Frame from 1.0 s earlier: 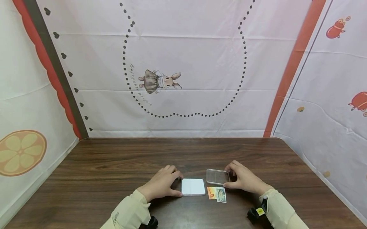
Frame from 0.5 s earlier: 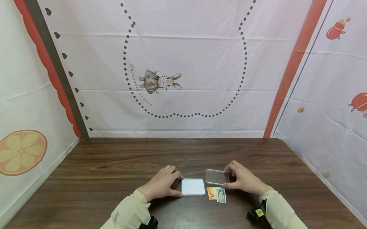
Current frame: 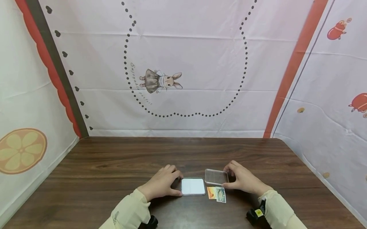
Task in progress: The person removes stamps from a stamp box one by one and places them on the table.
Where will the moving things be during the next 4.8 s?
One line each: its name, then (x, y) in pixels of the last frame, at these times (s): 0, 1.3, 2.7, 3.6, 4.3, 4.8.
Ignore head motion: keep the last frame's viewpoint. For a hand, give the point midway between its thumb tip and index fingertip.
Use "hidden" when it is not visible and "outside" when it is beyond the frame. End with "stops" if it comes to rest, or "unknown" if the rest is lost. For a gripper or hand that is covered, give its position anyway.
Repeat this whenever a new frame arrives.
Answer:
clear plastic box lid: (216, 177) (215, 178) (212, 179) (211, 180) stops
right hand: (221, 180) (219, 181) (217, 182) (215, 183) stops

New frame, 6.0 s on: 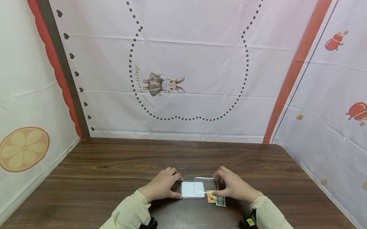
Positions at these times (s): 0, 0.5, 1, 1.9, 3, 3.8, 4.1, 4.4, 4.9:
clear plastic box lid: (206, 185) (205, 185) (204, 186) (202, 186) (199, 187) (196, 188) (195, 188) stops
right hand: (210, 188) (209, 188) (208, 188) (206, 189) (204, 189) (201, 190) (200, 190) stops

